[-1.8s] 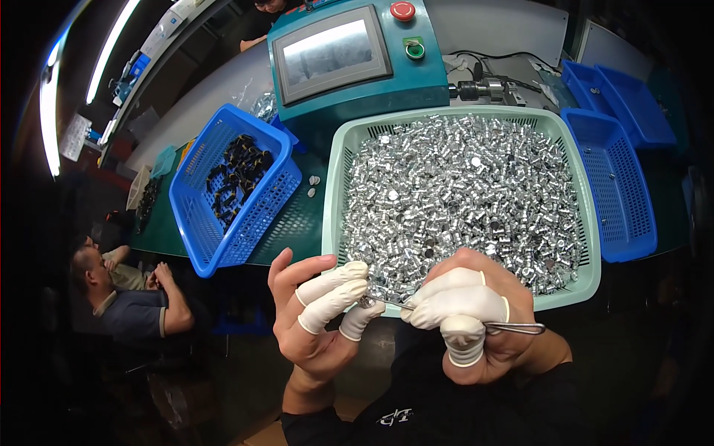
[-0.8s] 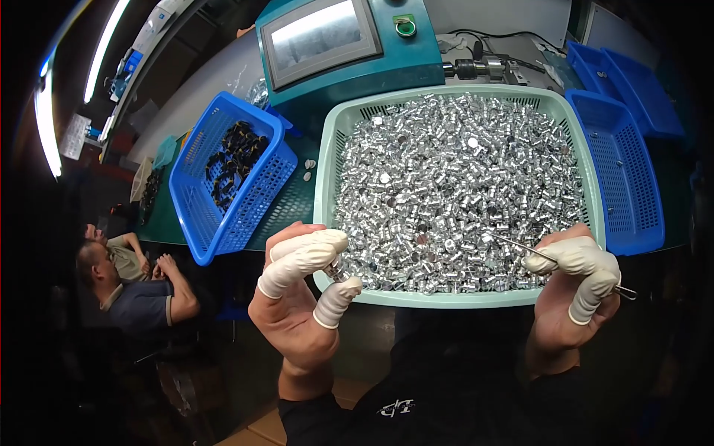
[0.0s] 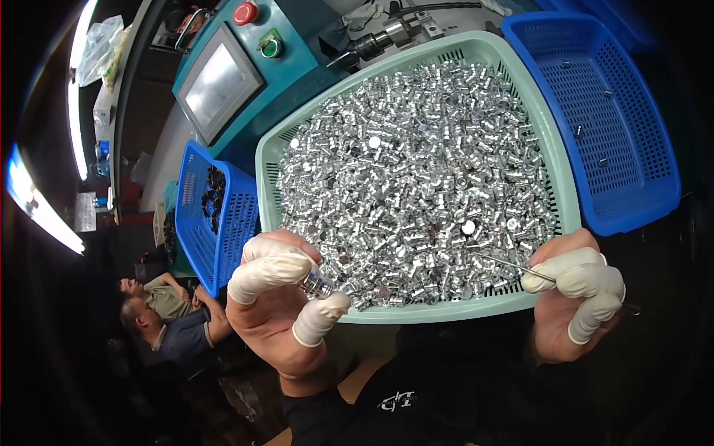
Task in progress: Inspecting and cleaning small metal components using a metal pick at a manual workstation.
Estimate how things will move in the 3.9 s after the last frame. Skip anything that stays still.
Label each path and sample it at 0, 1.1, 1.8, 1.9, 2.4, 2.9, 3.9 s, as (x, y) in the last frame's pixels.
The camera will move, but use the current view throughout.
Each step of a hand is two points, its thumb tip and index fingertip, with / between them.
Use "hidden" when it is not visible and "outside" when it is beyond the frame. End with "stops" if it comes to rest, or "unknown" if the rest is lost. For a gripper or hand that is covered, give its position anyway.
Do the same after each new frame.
thin metal pick: (552, 280) (551, 307) (507, 317) (494, 328) (584, 335) (607, 315) (376, 402)
small silver metal component: (317, 287) (406, 260) (589, 113) (589, 113) hidden hidden (313, 310)
left hand: (362, 308)/(291, 266) (451, 319)/(362, 236) (443, 128)/(434, 96) (424, 136)/(417, 105) (537, 97)/(539, 95) (564, 105)/(550, 92) (312, 323)/(292, 326)
right hand: (603, 323)/(565, 274) (537, 316)/(527, 297) (493, 324)/(490, 308) (486, 334)/(481, 316) (577, 346)/(578, 330) (632, 322)/(594, 306) (373, 419)/(380, 383)

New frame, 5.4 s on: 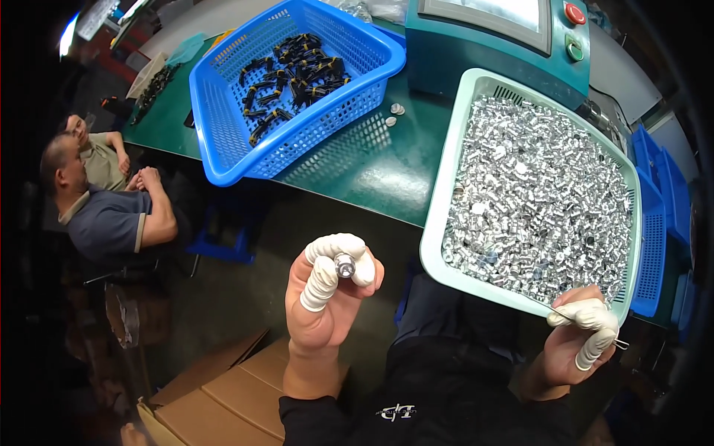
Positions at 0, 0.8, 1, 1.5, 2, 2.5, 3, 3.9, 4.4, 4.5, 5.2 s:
thin metal pick: (580, 323) (540, 332) (551, 322) (619, 325) (626, 368) (530, 353) (513, 309) (507, 307) (510, 312) (509, 310) (493, 309)
small silver metal component: (345, 266) (378, 267) (389, 251) hidden hidden (434, 334) (432, 332) (422, 337) (430, 340) (432, 340) (437, 336)
left hand: (308, 263)/(358, 250) (354, 262)/(395, 245) (341, 238)/(401, 229) unknown
right hand: (608, 347)/(577, 318) (580, 373)/(548, 336) (583, 362)/(549, 327) (627, 335)/(604, 306) (632, 378)/(621, 351) (559, 373)/(527, 355) (551, 327)/(513, 312) (526, 310)/(504, 316) (535, 326)/(509, 309) (513, 311)/(509, 316) (478, 313)/(485, 317)

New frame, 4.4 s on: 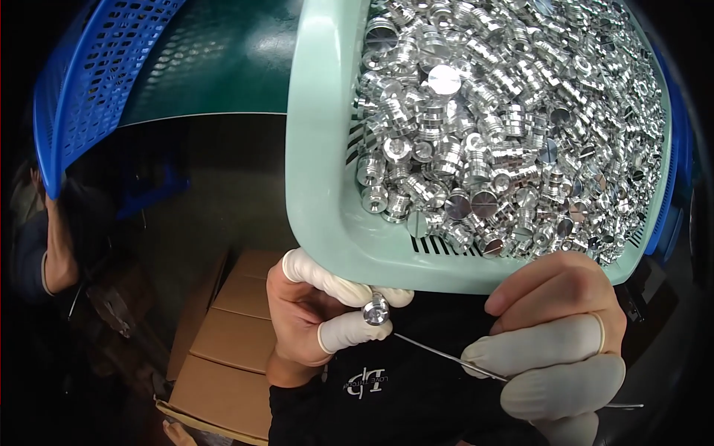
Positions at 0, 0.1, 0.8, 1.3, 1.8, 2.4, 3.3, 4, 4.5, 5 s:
thin metal pick: (508, 380) (507, 372) (474, 372) (484, 382) (508, 368) (487, 362) (488, 358) (497, 358) (493, 358) (491, 347)
small silver metal component: (376, 311) (377, 308) (387, 307) (372, 300) (374, 302) (369, 298) (367, 294) (370, 297) (365, 293) (360, 292)
left hand: (383, 321)/(355, 303) (383, 328)/(356, 302) (389, 334)/(356, 295) (381, 323)/(345, 292) (384, 321)/(340, 288) (381, 317)/(335, 283) (385, 310)/(337, 282) (388, 315)/(341, 284) (384, 313)/(336, 279) (379, 308)/(332, 278)
right hand: (539, 442)/(507, 372) (514, 394)/(505, 377) (437, 408)/(457, 371) (472, 408)/(489, 379) outside/(506, 363) (471, 445)/(454, 346) (426, 335)/(477, 329) (455, 379)/(455, 339) (448, 410)/(453, 336) (439, 434)/(437, 332)

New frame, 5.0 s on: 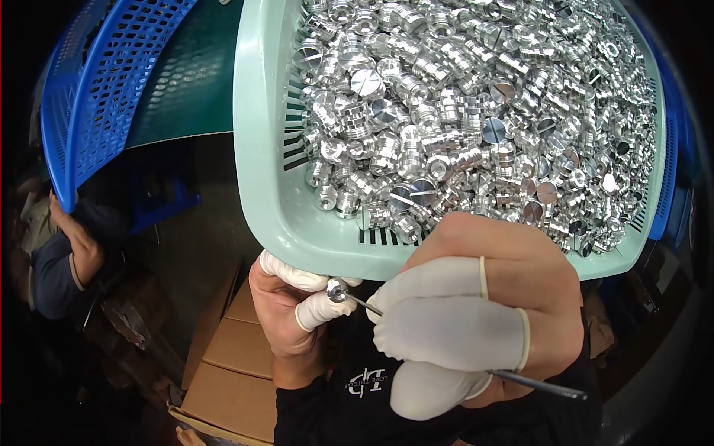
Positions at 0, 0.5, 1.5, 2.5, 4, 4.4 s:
thin metal pick: (435, 340) (445, 346) (462, 365) (479, 351) (430, 353) (439, 367)
small silver metal component: (337, 290) (342, 288) (327, 301) (333, 300) (334, 292) (310, 338)
left hand: (354, 304)/(312, 278) (360, 310)/(317, 280) (346, 318)/(300, 287) (346, 320)/(294, 289) (350, 312)/(309, 284) (343, 343)/(301, 333)
right hand: (372, 422)/(383, 323) (398, 414)/(401, 321) (439, 400)/(432, 354) (518, 439)/(451, 334) (389, 410)/(388, 327) (520, 437)/(450, 360)

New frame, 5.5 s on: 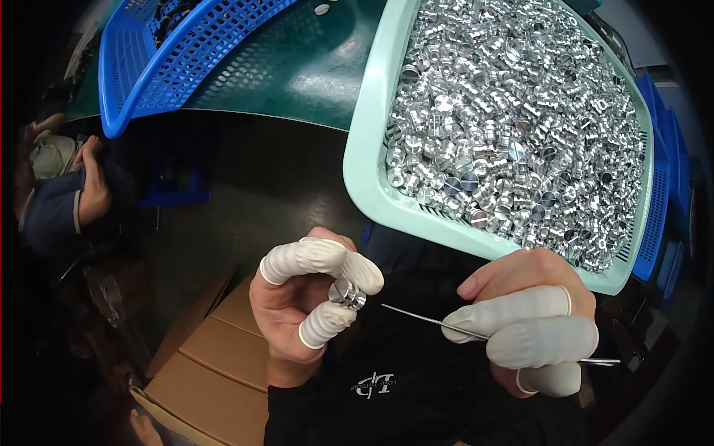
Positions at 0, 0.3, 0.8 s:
thin metal pick: (491, 339) (502, 339) (498, 355)
small silver metal component: (347, 294) (359, 302) (367, 304)
left hand: (357, 333)/(330, 250) (367, 343)/(339, 242) (372, 341)/(341, 240)
right hand: (520, 378)/(500, 347) (562, 407)/(507, 338) (540, 401)/(509, 359)

